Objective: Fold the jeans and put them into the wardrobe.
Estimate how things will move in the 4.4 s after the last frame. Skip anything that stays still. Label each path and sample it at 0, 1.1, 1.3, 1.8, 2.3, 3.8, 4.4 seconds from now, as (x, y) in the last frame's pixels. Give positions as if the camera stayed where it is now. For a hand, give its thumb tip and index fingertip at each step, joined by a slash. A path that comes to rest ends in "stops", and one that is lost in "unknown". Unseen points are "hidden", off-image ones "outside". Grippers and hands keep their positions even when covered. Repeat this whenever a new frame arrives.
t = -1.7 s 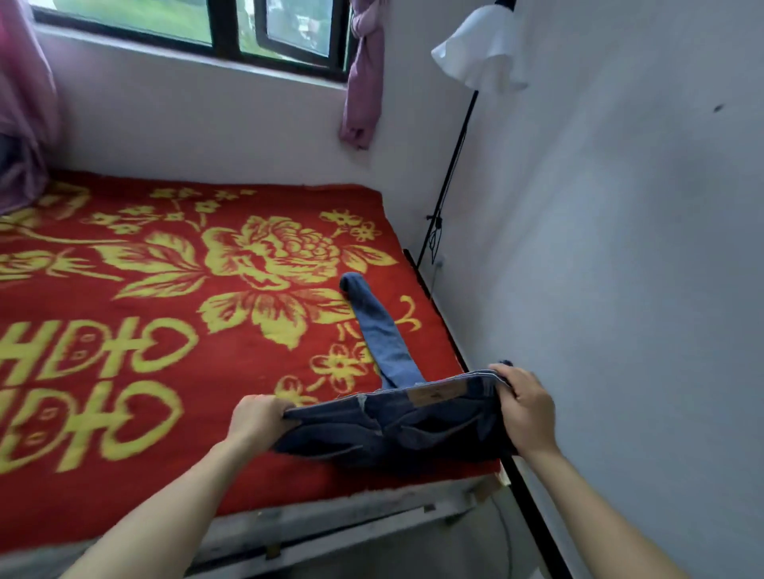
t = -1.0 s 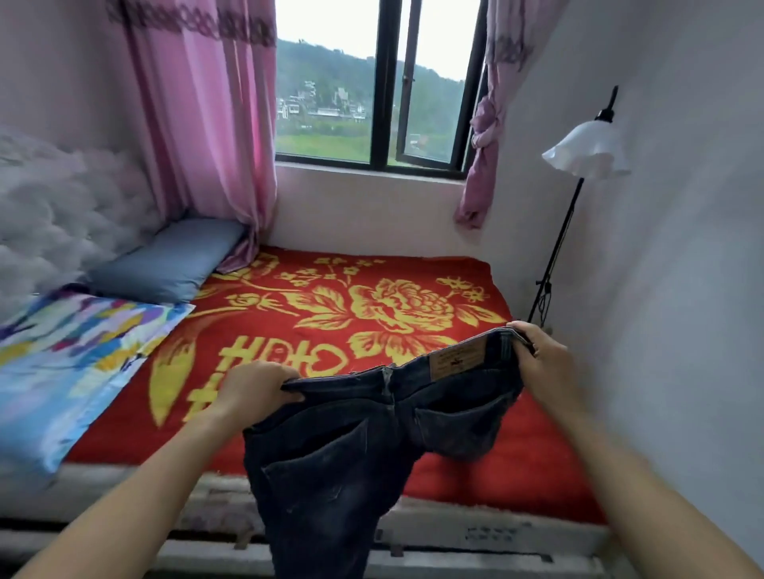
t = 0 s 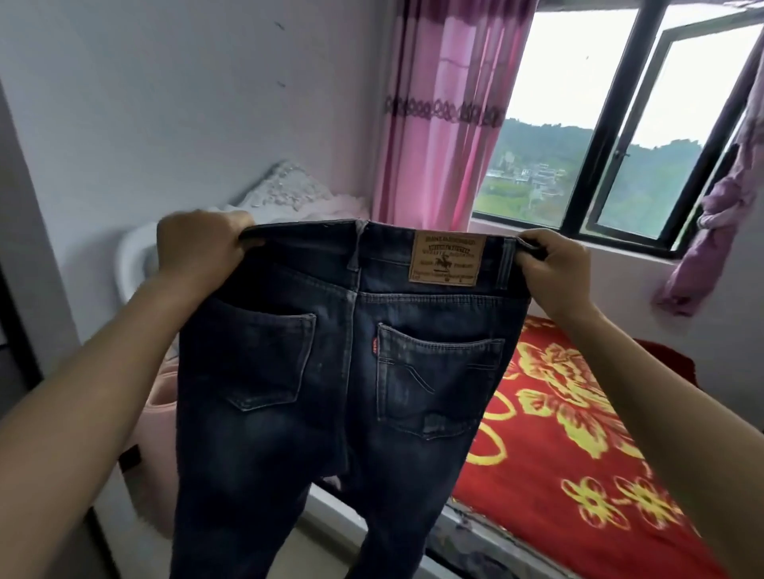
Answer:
blue denim jeans: (344, 406) (524, 205) (520, 239) (479, 358) (480, 421) (460, 473) (474, 465)
left hand: (262, 233)/(242, 225) (489, 130)/(477, 129) (473, 191)/(473, 189) (434, 371)/(433, 369) (390, 491)/(409, 485) (423, 578)/(413, 555) (425, 540)/(442, 571)
right hand: (516, 246)/(508, 239) (633, 135)/(630, 131) (620, 197)/(619, 194) (580, 410)/(574, 403) (583, 555)/(568, 526) outside (542, 554)/(543, 553)

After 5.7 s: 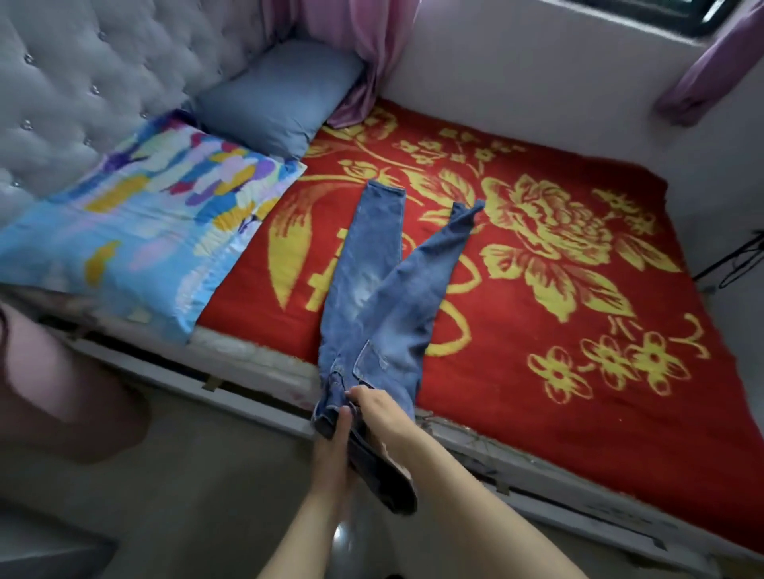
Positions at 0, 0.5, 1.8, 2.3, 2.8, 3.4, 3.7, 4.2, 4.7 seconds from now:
blue denim jeans: (376, 328) (366, 315) (285, 206) (390, 84) (423, 128) (336, 284) (336, 284) (348, 293) (339, 282)
left hand: (353, 397)/(357, 399) (274, 366)/(296, 370) outside outside outside (310, 263)/(300, 245) (384, 301)/(374, 283) (447, 324)/(439, 317) (466, 285)/(470, 294)
right hand: (359, 393)/(343, 403) (383, 390)/(375, 394) (353, 187)/(344, 175) (494, 66)/(491, 50) outside (435, 308)/(450, 309) (504, 356)/(516, 367) (495, 373)/(503, 370) (462, 308)/(478, 301)

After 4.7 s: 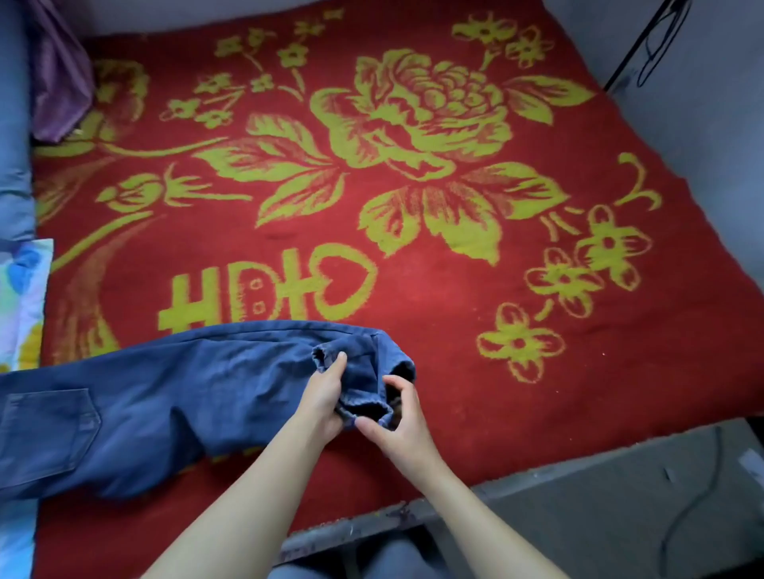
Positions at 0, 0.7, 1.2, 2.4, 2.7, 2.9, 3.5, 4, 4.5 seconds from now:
blue denim jeans: (197, 400) (187, 399) (226, 378) (274, 368) (274, 368) (274, 368) (246, 388) (194, 391) (252, 368)
left hand: (347, 354)/(361, 357) (268, 319)/(311, 326) (476, 246)/(446, 253) (162, 550)/(132, 563) outside outside outside outside (135, 437)/(105, 417)
right hand: (356, 420)/(373, 383) (473, 305)/(470, 277) (535, 306)/(539, 281) (364, 374)/(364, 355) (194, 396)/(206, 374) (75, 391)/(91, 364) (30, 392)/(44, 372) (96, 358)/(95, 347) (241, 396)/(253, 380)

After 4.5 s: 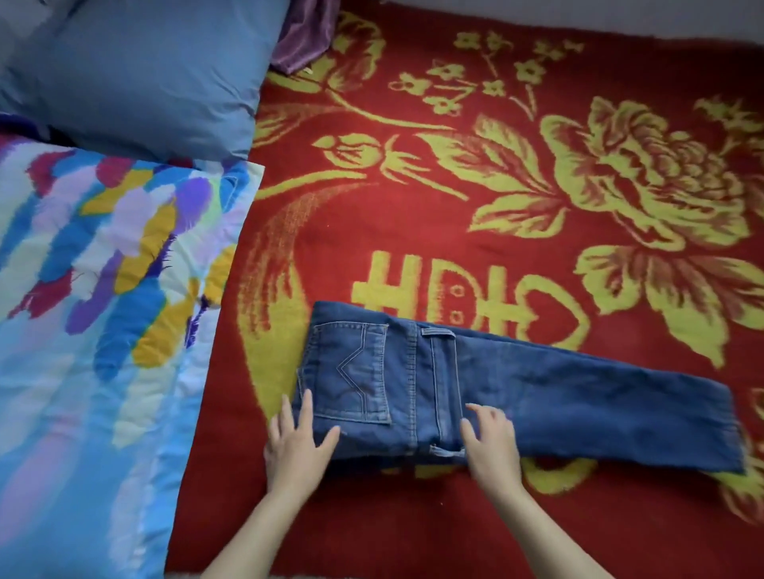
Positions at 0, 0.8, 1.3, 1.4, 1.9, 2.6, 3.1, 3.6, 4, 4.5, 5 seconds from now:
blue denim jeans: (477, 394) (472, 391) (584, 409) (584, 411) (557, 408) (715, 418) (715, 418) (715, 418) (715, 418) (756, 425) outside
left hand: (337, 421)/(304, 383) (466, 400)/(465, 337) (523, 446)/(501, 397) (511, 434)/(477, 393) (515, 412)/(493, 400) (735, 468)/(720, 411) (682, 504)/(730, 448) (667, 512)/(709, 446) (697, 447)/(650, 403) (711, 448)/(686, 429) (758, 542)/(729, 484)
right hand: (463, 422)/(468, 405) (444, 449)/(462, 411) (627, 510)/(602, 509) (644, 499)/(644, 507) (629, 458)/(645, 443) outside (750, 499)/(749, 439) (752, 535)/(718, 457) (751, 501)/(725, 456) outside/(727, 416) outside

